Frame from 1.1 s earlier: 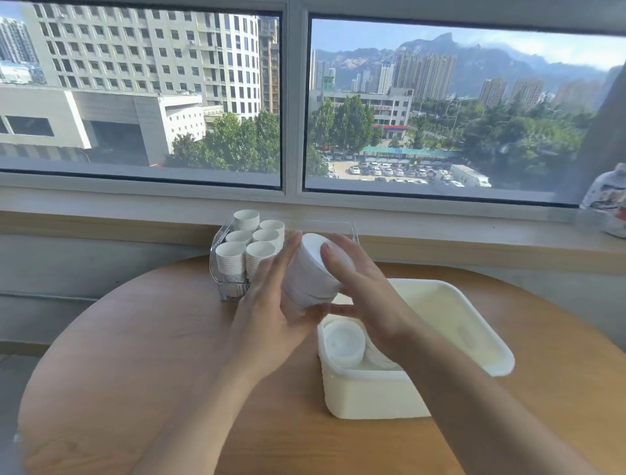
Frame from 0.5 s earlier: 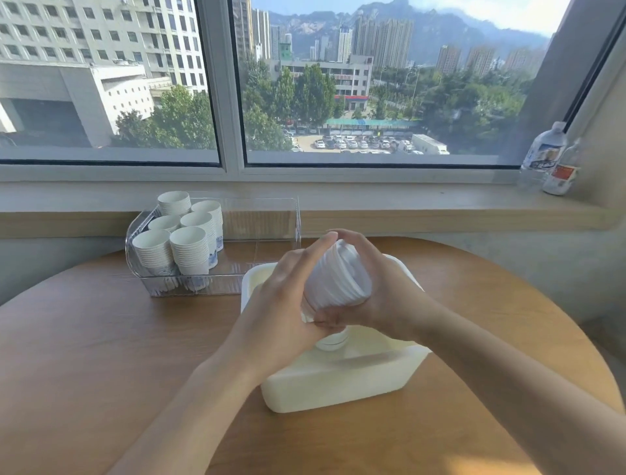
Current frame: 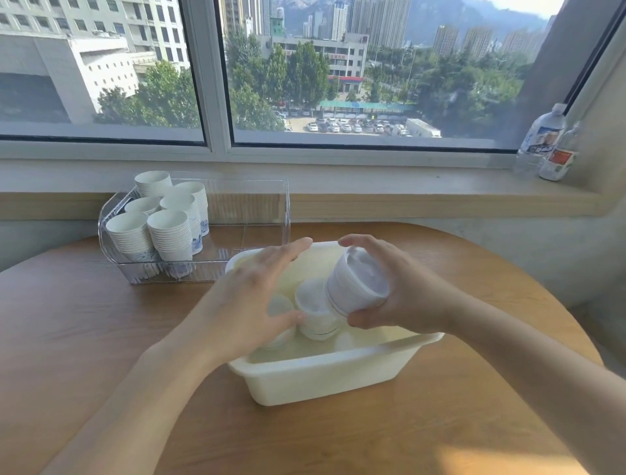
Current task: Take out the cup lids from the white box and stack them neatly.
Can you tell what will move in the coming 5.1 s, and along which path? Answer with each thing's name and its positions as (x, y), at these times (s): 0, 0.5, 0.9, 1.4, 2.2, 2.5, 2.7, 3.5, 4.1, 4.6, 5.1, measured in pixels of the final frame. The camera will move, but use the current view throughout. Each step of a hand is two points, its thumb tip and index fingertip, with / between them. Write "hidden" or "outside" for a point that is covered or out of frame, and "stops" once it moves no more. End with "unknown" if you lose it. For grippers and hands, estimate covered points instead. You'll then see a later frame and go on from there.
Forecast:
stack of white plastic cup lids: (357, 282) (312, 325) (300, 337) (305, 343) (309, 358) (307, 356) (305, 357) (314, 340) hidden hidden hidden
white plastic box: (331, 323) (331, 323) (331, 323) (331, 323) (331, 323) (331, 323) (331, 323) (358, 331) (385, 271) (359, 226) (347, 211)
left hand: (307, 316)/(310, 237) (249, 302)/(253, 262) (251, 303)/(254, 258) (252, 303)/(254, 257) (259, 321)/(264, 275) (255, 320)/(259, 275) (260, 320)/(265, 275) (315, 349)/(288, 281) (351, 268)/(315, 230) (331, 221)/(282, 193) (321, 205)/(295, 195)
right hand: (350, 324)/(338, 244) (318, 359)/(280, 288) (312, 359)/(259, 311) (336, 352)/(275, 314) (311, 375)/(307, 282) (317, 368)/(312, 282) (309, 372)/(305, 296) (339, 355)/(338, 373) (375, 275)/(371, 295) (351, 224)/(346, 239) (339, 209)/(333, 221)

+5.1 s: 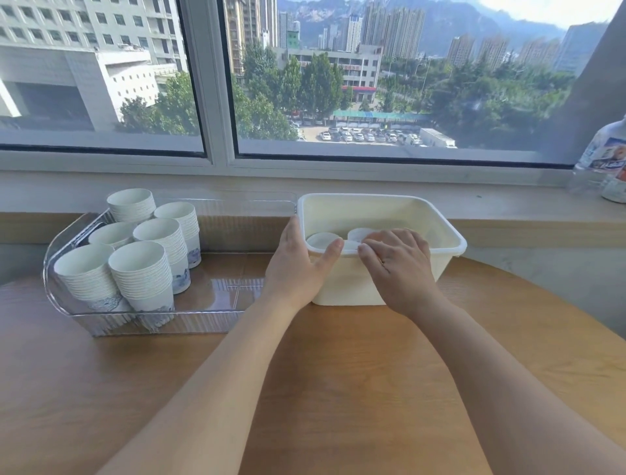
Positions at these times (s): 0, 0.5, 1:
left hand: (342, 240)/(307, 222) (277, 289)/(259, 249) (270, 301)/(264, 253)
right hand: (366, 244)/(356, 258) (314, 262)/(319, 241) (299, 265)/(306, 234)

